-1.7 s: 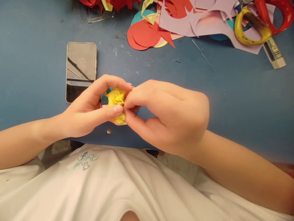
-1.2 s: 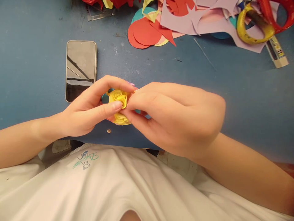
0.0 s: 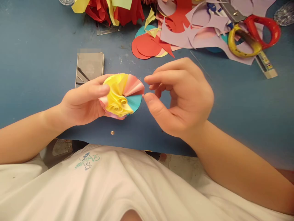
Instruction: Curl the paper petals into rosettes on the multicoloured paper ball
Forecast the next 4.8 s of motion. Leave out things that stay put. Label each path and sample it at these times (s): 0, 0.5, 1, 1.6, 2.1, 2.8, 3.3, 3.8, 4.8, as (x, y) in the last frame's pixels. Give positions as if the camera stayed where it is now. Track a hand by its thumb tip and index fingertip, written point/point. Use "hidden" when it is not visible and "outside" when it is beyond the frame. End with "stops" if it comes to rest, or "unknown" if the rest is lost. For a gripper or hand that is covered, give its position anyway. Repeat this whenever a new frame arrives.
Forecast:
multicoloured paper flower ball: (122, 96) (121, 96) (122, 96) (124, 107) (127, 105) (124, 104) (123, 106) (124, 108) (124, 99)
left hand: (122, 88)/(131, 94) (112, 83)/(126, 92) (111, 91)/(125, 87) (115, 94)/(119, 91) (121, 130)/(132, 81) (129, 127)/(136, 86) (130, 126)/(140, 94) (129, 137)/(138, 101) (131, 138)/(131, 88)
right hand: (155, 96)/(142, 88) (152, 88)/(133, 97) (146, 98)/(131, 94) (153, 113)/(136, 113) (139, 103)/(131, 101) (134, 104)/(133, 108) (131, 107)/(133, 113) (132, 106)/(141, 122) (147, 93)/(137, 112)

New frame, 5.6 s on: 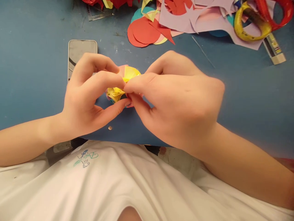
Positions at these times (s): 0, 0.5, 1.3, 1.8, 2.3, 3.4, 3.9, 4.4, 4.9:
multicoloured paper flower ball: (124, 86) (126, 85) (128, 84) (124, 83) (126, 87) (126, 92) (128, 91) (128, 91) (123, 81)
left hand: (161, 106)/(145, 48) (128, 108)/(126, 92) (124, 99)/(124, 98) (119, 98)/(123, 95) (119, 96)/(123, 101) (124, 102)/(123, 100) (125, 101)/(123, 101) (133, 103)/(129, 91) (130, 88)/(124, 63)
right hand: (140, 77)/(130, 100) (138, 78)/(126, 93) (137, 77)/(135, 95) (132, 80)/(131, 99) (132, 83)/(134, 102) (131, 87)/(136, 106) (137, 83)/(141, 105) (139, 87)/(146, 109) (131, 80)/(130, 94)

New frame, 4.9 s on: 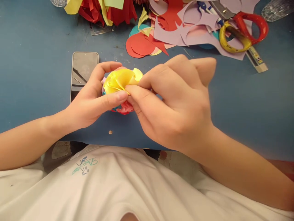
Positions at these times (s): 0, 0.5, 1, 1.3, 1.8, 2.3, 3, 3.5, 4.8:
multicoloured paper flower ball: (123, 89) (124, 88) (121, 86) (120, 86) (120, 89) (120, 90) (120, 93) (122, 93) (123, 98)
left hand: (130, 95)/(124, 72) (120, 91)/(117, 70) (130, 116)/(107, 81) (129, 103)/(104, 79) (136, 116)/(109, 80) (126, 104)/(105, 78) (124, 102)/(114, 80) (124, 118)/(116, 81) (134, 126)/(130, 87)
right hand: (131, 88)/(130, 101) (133, 93)/(125, 100) (139, 91)/(126, 92) (136, 91)/(125, 94) (137, 89)/(128, 101) (144, 91)/(135, 107) (127, 96)/(134, 111) (131, 94)/(125, 106) (130, 96)/(138, 113)

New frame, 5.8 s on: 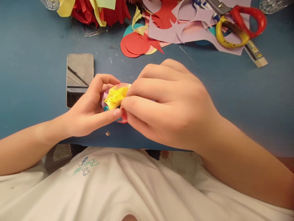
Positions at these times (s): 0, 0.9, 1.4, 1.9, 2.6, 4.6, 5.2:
multicoloured paper flower ball: (117, 101) (114, 95) (116, 87) (117, 86) (118, 88) (119, 95) (120, 92)
left hand: (120, 120)/(127, 93) (110, 106)/(113, 104) (112, 91)/(107, 95) (112, 89)/(114, 94) (115, 94)/(111, 65) unknown
right hand: (124, 90)/(131, 116) (118, 90)/(120, 106) (125, 84)/(115, 91) (123, 86)/(118, 95) (130, 85)/(127, 93) (136, 96)/(133, 104) (133, 90)/(138, 94)

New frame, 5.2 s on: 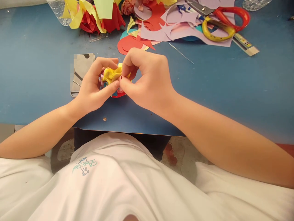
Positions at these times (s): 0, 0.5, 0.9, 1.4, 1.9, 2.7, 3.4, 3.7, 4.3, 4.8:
multicoloured paper flower ball: (114, 79) (116, 82) (116, 78) (111, 70) (100, 60) (109, 70) (109, 67) (107, 66) (108, 65) (102, 59)
right hand: (127, 79)/(128, 78) (131, 82)/(130, 81) (131, 84)/(132, 78) (121, 79)/(131, 75) (117, 70)/(122, 65) (110, 96)/(104, 50) (114, 82)/(101, 61) (114, 88)/(101, 56) (109, 88)/(104, 49) (111, 91)/(111, 38)

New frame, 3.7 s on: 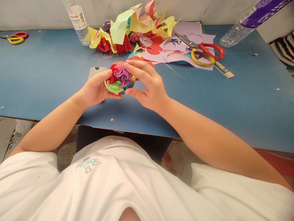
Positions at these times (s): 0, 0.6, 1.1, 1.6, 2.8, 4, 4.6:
multicoloured paper flower ball: (120, 78) (120, 77) (115, 72) (102, 58) (114, 65) (114, 61) (113, 63)
left hand: (113, 67)/(123, 76) (108, 61)/(125, 81) (103, 57)/(121, 70) (87, 43)/(107, 57) (101, 49)/(112, 62) (103, 60)/(103, 61) (102, 55)/(106, 59)
right hand: (125, 94)/(116, 71) (119, 94)/(118, 66) (121, 97)/(125, 59) (116, 74)/(118, 39) (124, 38)/(113, 58) (115, 56)/(116, 49) (123, 39)/(114, 64)

